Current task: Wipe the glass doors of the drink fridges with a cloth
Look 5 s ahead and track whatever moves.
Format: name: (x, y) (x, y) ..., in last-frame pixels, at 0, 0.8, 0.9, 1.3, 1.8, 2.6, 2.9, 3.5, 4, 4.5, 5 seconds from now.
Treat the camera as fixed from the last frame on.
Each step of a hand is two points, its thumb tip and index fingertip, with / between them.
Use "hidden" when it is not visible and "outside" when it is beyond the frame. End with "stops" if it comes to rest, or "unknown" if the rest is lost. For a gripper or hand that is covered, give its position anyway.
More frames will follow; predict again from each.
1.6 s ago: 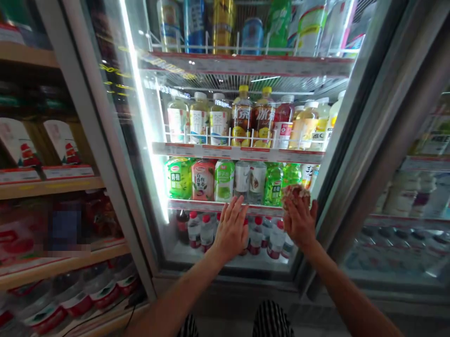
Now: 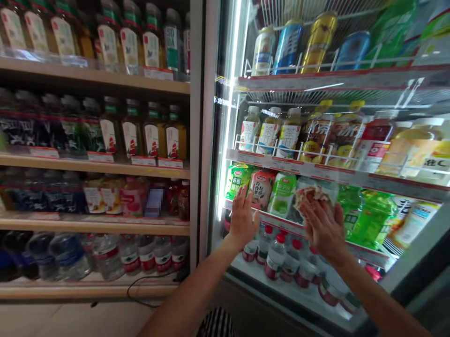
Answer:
brown and white patterned cloth: (310, 198) (288, 174) (297, 161) (252, 157) (235, 130) (329, 106) outside (432, 83) outside (336, 14) (246, 89)
left hand: (254, 211)/(253, 192) (248, 202)/(246, 184) (244, 198)/(243, 179) (227, 189)/(226, 172) (215, 178)/(212, 159) (261, 150)/(265, 129) (272, 141)/(271, 121) (273, 117)/(270, 95) (259, 108)/(255, 89) (239, 114)/(233, 98) (228, 117)/(224, 98)
right hand: (317, 214)/(320, 196) (293, 191)/(293, 170) (286, 184)/(286, 163) (251, 176)/(239, 159) (232, 160)/(220, 143) (307, 140)/(312, 109) (389, 128)/(426, 84) (416, 115)/(446, 65) (383, 72)/(418, 6) (308, 75)/(311, 30) (250, 109)/(237, 86)

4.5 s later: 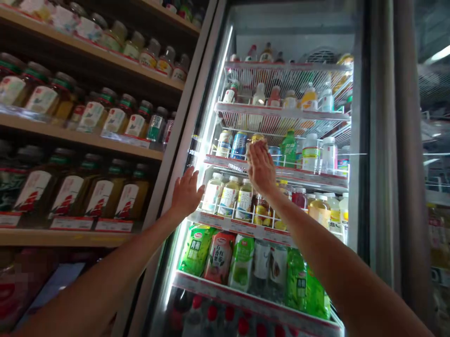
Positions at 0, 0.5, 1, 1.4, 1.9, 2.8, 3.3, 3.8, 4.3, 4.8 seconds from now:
brown and white patterned cloth: (257, 147) (210, 170) (194, 190) (232, 179) (275, 187) (280, 204) (318, 198) (319, 222) (299, 259) (334, 305)
left hand: (203, 186)/(200, 172) (193, 188)/(192, 173) (187, 188)/(186, 173) (204, 203)/(201, 188) (236, 217)/(234, 198) (242, 221)/(236, 199) unknown
right hand: (249, 169)/(247, 150) (212, 183)/(203, 168) (194, 206)/(182, 195) (228, 200)/(221, 183) (266, 211)/(265, 191) (276, 222)/(275, 202) (303, 222)/(307, 201) (308, 249)/(308, 226) (300, 273)/(299, 253) (331, 324)/(328, 302)

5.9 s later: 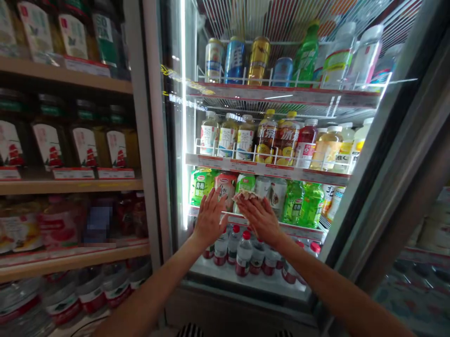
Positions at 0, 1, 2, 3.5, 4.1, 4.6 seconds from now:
brown and white patterned cloth: (246, 198) (220, 163) (200, 142) (330, 112) (326, 77) (300, 62)
left hand: (226, 213)/(227, 195) (195, 206)/(194, 188) (179, 191)/(177, 173) (232, 129)/(228, 107) unknown
right hand: (252, 209)/(241, 195) (217, 193)/(206, 178) (201, 167)/(186, 149) (321, 135)/(327, 107) (306, 109)/(312, 77) (286, 98)/(285, 63)

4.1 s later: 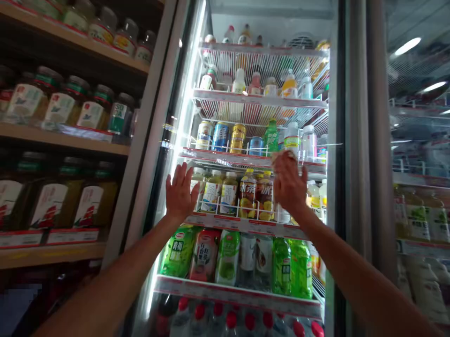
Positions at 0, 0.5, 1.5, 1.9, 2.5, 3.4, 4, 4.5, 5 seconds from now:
brown and white patterned cloth: (285, 160) (266, 150) (274, 151) (276, 160) (281, 172) (311, 184) (269, 182) (248, 166) (232, 165)
right hand: (276, 179)/(275, 159) (260, 170)/(255, 149) (261, 173)/(258, 151) (265, 181)/(262, 160) (276, 190)/(277, 168) (295, 198)/(308, 178) (304, 187)/(316, 167) (303, 187)/(310, 170) (303, 189)/(309, 173)

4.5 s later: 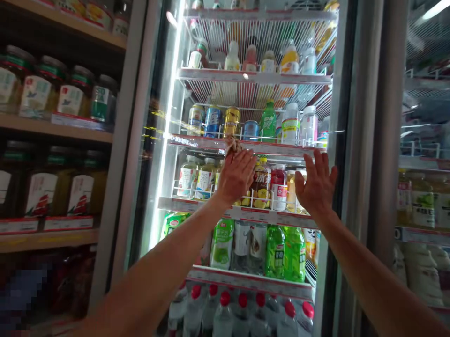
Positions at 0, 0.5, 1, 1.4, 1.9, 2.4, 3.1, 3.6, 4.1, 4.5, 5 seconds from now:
brown and white patterned cloth: (236, 151) (218, 150) (230, 156) (219, 153) (247, 169) (201, 169) (217, 186) (210, 194) (195, 199) (229, 207) (233, 214)
left hand: (245, 168)/(251, 153) (227, 169)/(229, 153) (232, 177)/(239, 160) (229, 171)/(234, 155) (247, 188)/(256, 173) (212, 188)/(213, 171) (209, 202)/(215, 187) (209, 212)/(214, 198) (195, 215)/(199, 201) (218, 220)/(227, 208) (224, 226)/(235, 216)
right hand: (296, 173)/(304, 154) (296, 175)/(304, 157) (293, 177)/(302, 158) (289, 179)/(299, 159) (290, 184)/(295, 165) (283, 194)/(286, 175) (281, 197)/(282, 178) (280, 199)/(282, 180) (280, 201)/(282, 181) (280, 201)/(283, 181) (278, 211)/(281, 190)

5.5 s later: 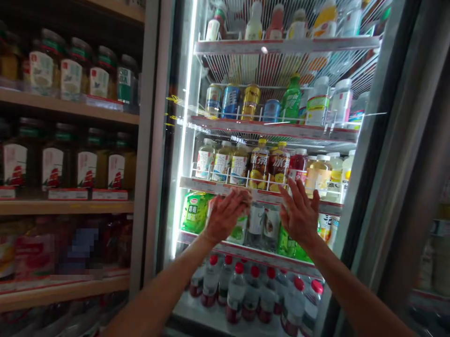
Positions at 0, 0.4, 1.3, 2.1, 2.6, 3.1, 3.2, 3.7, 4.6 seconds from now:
brown and white patterned cloth: (241, 199) (243, 194) (258, 182) (257, 183) (255, 193) (241, 200) (208, 189) (206, 187) (203, 162)
left hand: (235, 214)/(244, 204) (235, 206)/(244, 195) (246, 194)/(257, 183) (245, 195)/(256, 185) (242, 205)/(252, 194) (229, 211)/(240, 200) (213, 203)/(218, 190) (220, 206)/(223, 192) (221, 181)/(222, 166)

